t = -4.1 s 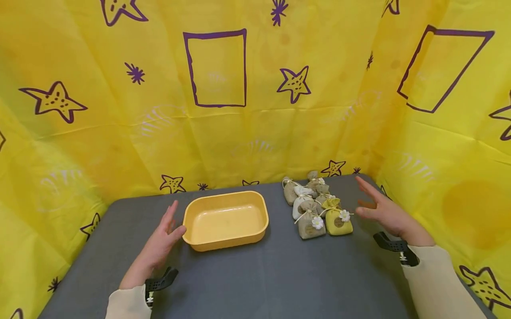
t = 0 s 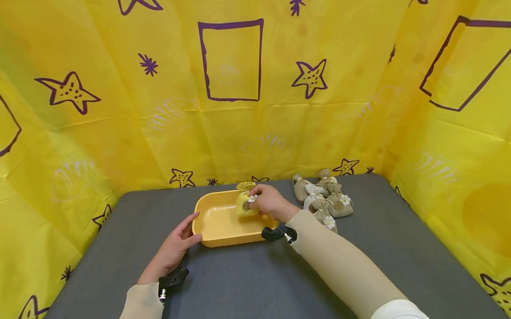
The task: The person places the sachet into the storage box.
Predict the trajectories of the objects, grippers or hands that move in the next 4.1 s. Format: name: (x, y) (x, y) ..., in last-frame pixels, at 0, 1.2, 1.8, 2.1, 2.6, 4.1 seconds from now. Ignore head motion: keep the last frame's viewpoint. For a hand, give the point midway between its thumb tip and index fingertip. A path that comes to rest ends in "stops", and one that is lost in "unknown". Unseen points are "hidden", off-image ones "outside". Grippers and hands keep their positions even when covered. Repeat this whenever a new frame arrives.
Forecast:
yellow cloth sachet: (247, 203) (210, 211) stops
right hand: (246, 204) (207, 210) (230, 202) (280, 209) (336, 229) (324, 231)

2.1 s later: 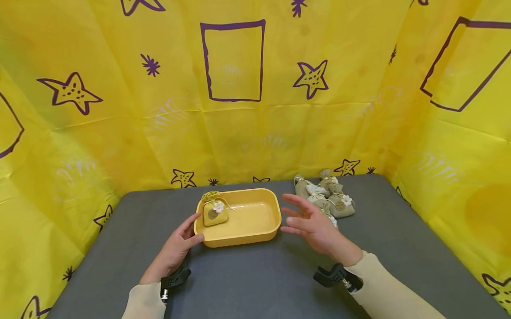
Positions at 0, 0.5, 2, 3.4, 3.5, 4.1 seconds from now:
gray-beige cloth sachet: (324, 224) (324, 224) (323, 228) (325, 221) (323, 220) (285, 195)
right hand: (282, 209) (338, 229) (326, 231) (327, 221) (325, 219) (288, 197)

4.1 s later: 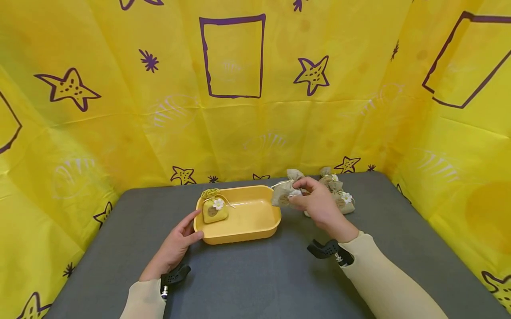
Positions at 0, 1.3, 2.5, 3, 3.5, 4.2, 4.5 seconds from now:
gray-beige cloth sachet: (285, 193) (214, 223) stops
right hand: (288, 195) (215, 226) (239, 207) (314, 224) (373, 220) (359, 198) (350, 194)

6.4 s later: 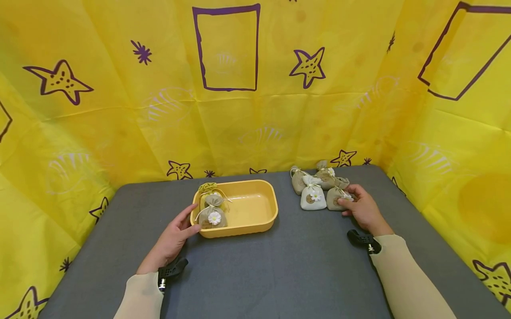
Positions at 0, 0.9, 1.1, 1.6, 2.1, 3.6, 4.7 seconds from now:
brown burlap sachet: (337, 198) (338, 200) (339, 202) (345, 197) (348, 190) (233, 198) (234, 199)
right hand: (339, 197) (340, 200) (341, 200) (349, 195) (351, 188) (235, 198) (258, 194)

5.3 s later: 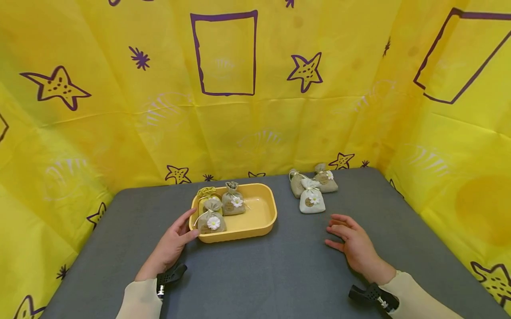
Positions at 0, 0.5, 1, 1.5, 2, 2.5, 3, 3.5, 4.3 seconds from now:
right hand: (329, 221) (334, 210) (324, 198) (314, 197) (310, 199) (310, 203) (309, 207) (311, 208) (317, 202)

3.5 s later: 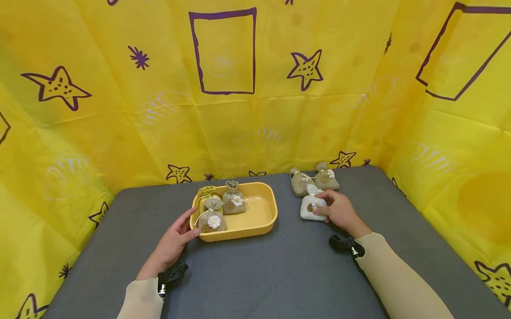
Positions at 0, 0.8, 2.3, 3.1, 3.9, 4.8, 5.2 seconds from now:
white cloth sachet: (313, 207) (314, 201) (236, 215) stops
right hand: (312, 207) (317, 201) (239, 211) (232, 217) (284, 208) (352, 189) (340, 180)

